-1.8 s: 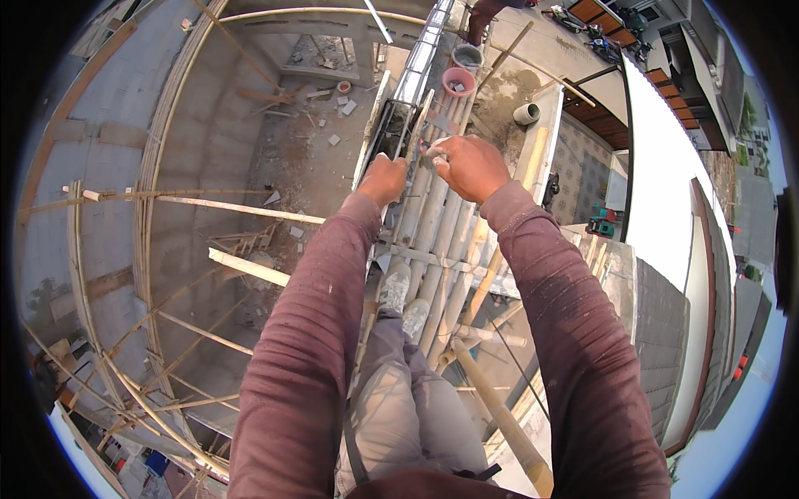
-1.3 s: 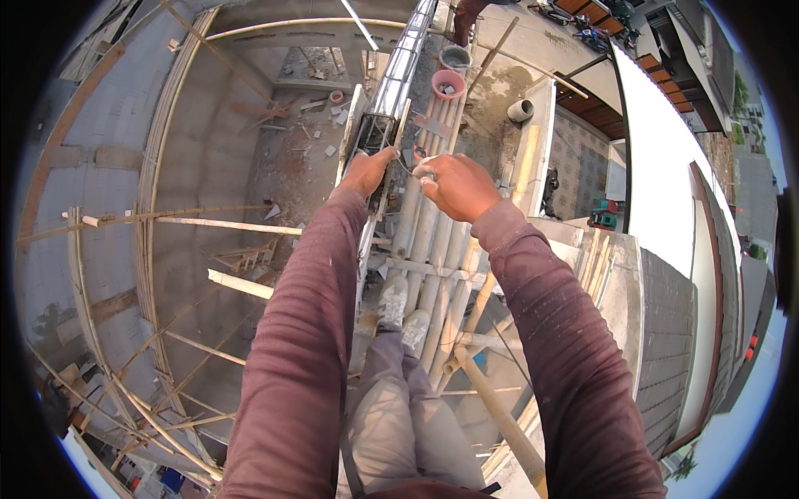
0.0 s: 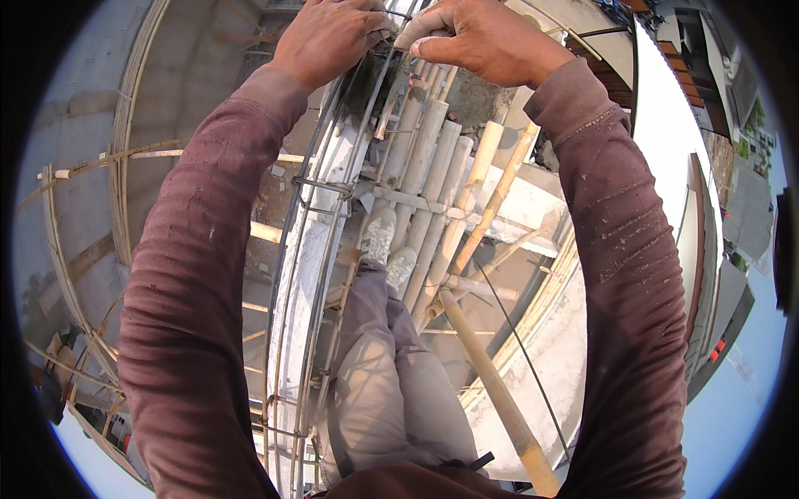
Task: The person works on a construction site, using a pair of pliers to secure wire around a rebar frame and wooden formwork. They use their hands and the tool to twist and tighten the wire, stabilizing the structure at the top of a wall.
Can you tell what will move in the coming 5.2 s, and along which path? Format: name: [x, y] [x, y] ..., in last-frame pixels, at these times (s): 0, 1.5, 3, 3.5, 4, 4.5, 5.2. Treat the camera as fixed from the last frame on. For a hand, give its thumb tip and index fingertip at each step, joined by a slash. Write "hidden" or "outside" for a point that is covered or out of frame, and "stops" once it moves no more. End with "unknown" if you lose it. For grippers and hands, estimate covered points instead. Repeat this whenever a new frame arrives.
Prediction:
thin tie wire: [395, 42] [389, 24] [395, 19] [403, 24] [436, 99] [477, 168] [541, 202]
left hand: [376, 34]/[384, 29] [302, 82]/[300, 64] [326, 84]/[327, 75] [375, 88]/[385, 89] [440, 93]/[454, 94] [444, 104]/[454, 100] [329, 101]/[330, 99]
right hand: [415, 43]/[416, 46] [408, 14]/[402, 12] [402, 17]/[404, 5] [416, 32]/[416, 26] [434, 60]/[430, 65] [477, 189]/[467, 182] [600, 228]/[578, 232]

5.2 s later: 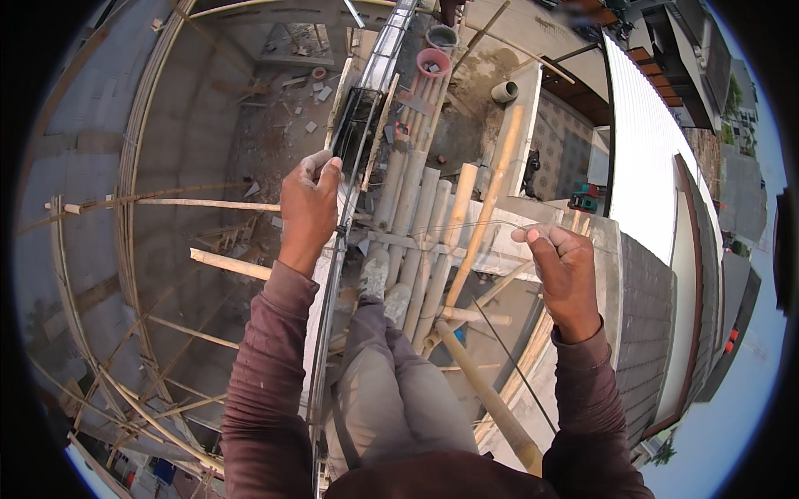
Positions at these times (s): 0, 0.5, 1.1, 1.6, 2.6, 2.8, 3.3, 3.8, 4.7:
thin tie wire: [487, 223] [441, 163] hidden hidden hidden hidden [335, 207] [331, 204] [369, 154]
left hand: [336, 162]/[336, 159] [336, 213]/[311, 204] [334, 211]/[317, 207] [340, 211]/[321, 210] [337, 210]/[320, 213] [334, 210]/[318, 215] [343, 225]/[319, 217] [330, 211]/[314, 183] [349, 201]/[356, 189]
right hand: [532, 235]/[521, 242] [471, 153]/[467, 155] [391, 78]/[382, 73] [370, 99]/[369, 91] [367, 129]/[368, 134] [360, 146]/[362, 152] [343, 199]/[341, 197] [339, 197]/[340, 195] [385, 126]/[387, 127]

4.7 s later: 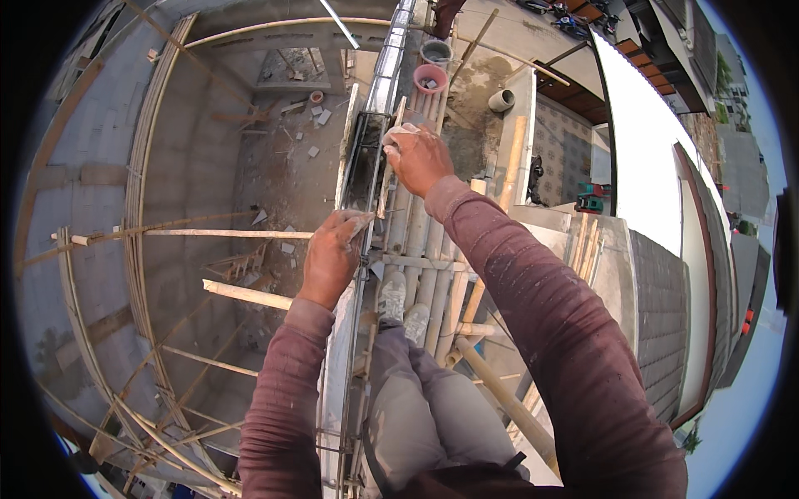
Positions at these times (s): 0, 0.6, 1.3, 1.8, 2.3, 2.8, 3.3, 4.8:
thin tie wire: [378, 181] [370, 183] [375, 191] [376, 191] [380, 185] [375, 183] [366, 127] [364, 156]
left hand: [362, 231]/[369, 218] [357, 236]/[371, 220] [361, 231]/[367, 223] [363, 233]/[369, 219] [365, 225]/[369, 213] [359, 218]/[362, 206] [353, 124]/[356, 124] [355, 169]/[352, 152]
right hand: [391, 151]/[392, 151] [372, 148]/[372, 144] [366, 160]/[374, 153] [367, 156]/[370, 150] [381, 149]/[380, 148] [382, 143]/[377, 138] [379, 144]/[375, 137] [379, 160]/[376, 153]

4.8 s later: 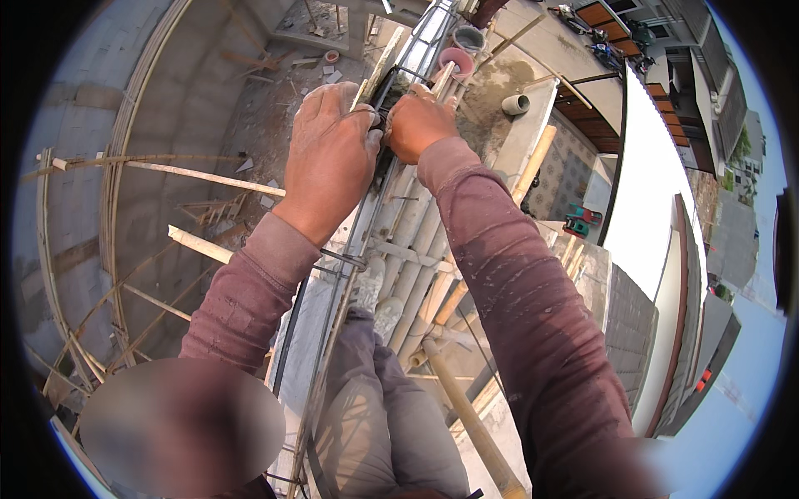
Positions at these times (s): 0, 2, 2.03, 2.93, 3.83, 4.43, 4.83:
thin tie wire: [381, 122] [387, 112] [387, 111] [391, 112] [387, 96] [386, 84] [393, 109]
left hand: [368, 136]/[369, 114] [373, 135]/[381, 108] [372, 136]/[380, 107] [382, 119]/[379, 111] [379, 124]/[376, 100] [374, 121]/[378, 83] [371, 124]/[380, 97]
right hand: [395, 132]/[394, 123] [388, 142]/[388, 130] [388, 142]/[388, 130] [389, 135]/[385, 128] [391, 117]/[390, 96] [394, 102]/[390, 86] [417, 121]/[414, 122]

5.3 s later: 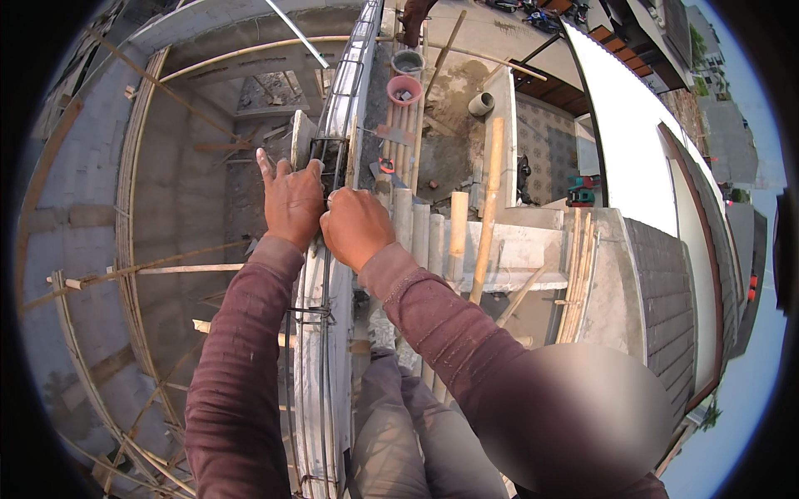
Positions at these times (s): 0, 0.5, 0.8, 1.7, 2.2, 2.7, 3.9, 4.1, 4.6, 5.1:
dark metal pliers: hidden hidden hidden hidden hidden hidden outside hidden [430, 340] [364, 275]
thin tie wire: [325, 195] [323, 220] [319, 224] hidden hidden hidden hidden hidden hidden hidden
left hand: [313, 180]/[312, 177] [320, 184]/[314, 175] [312, 188]/[319, 179] [282, 331]/[267, 307] [285, 324]/[269, 305] [254, 283]/[259, 262] [334, 301]/[286, 284] [331, 305]/[283, 290] [336, 317]/[281, 301] [340, 319]/[291, 303]
right hand: [332, 214]/[337, 216] [324, 244]/[326, 247] [319, 255]/[318, 246] [448, 347]/[454, 346] [425, 434]/[440, 422] [478, 490]/[473, 479] unknown

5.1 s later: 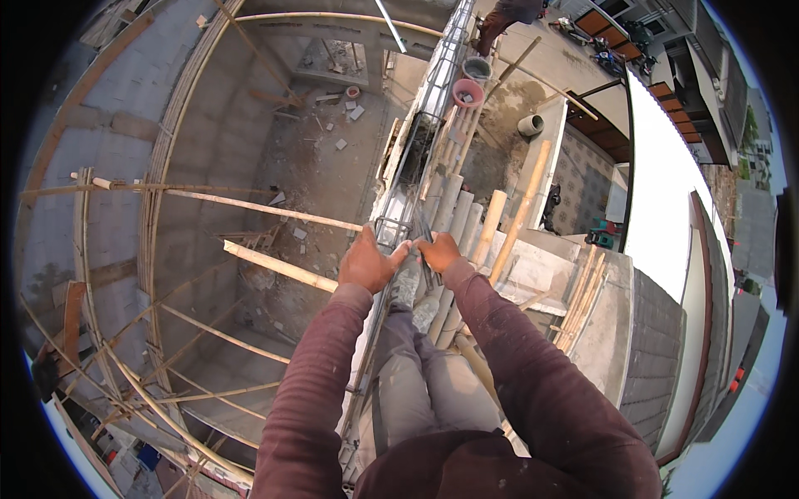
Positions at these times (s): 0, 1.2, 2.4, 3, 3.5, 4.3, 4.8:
dark metal pliers: [422, 227] [422, 204] [432, 188] [433, 186] [431, 190] [427, 191] [426, 195]
left hand: [409, 246]/[365, 228] [407, 246]/[362, 230] [407, 247]/[361, 232] [406, 247]/[360, 231] [393, 197]/[380, 191] [383, 210]/[378, 215] [392, 216]/[386, 217]
right hand: [415, 242]/[420, 251] [415, 207]/[412, 209] [432, 205]/[413, 203] [432, 200]/[413, 202] [426, 202]/[410, 201] [422, 208]/[405, 199] [422, 214]/[416, 209]

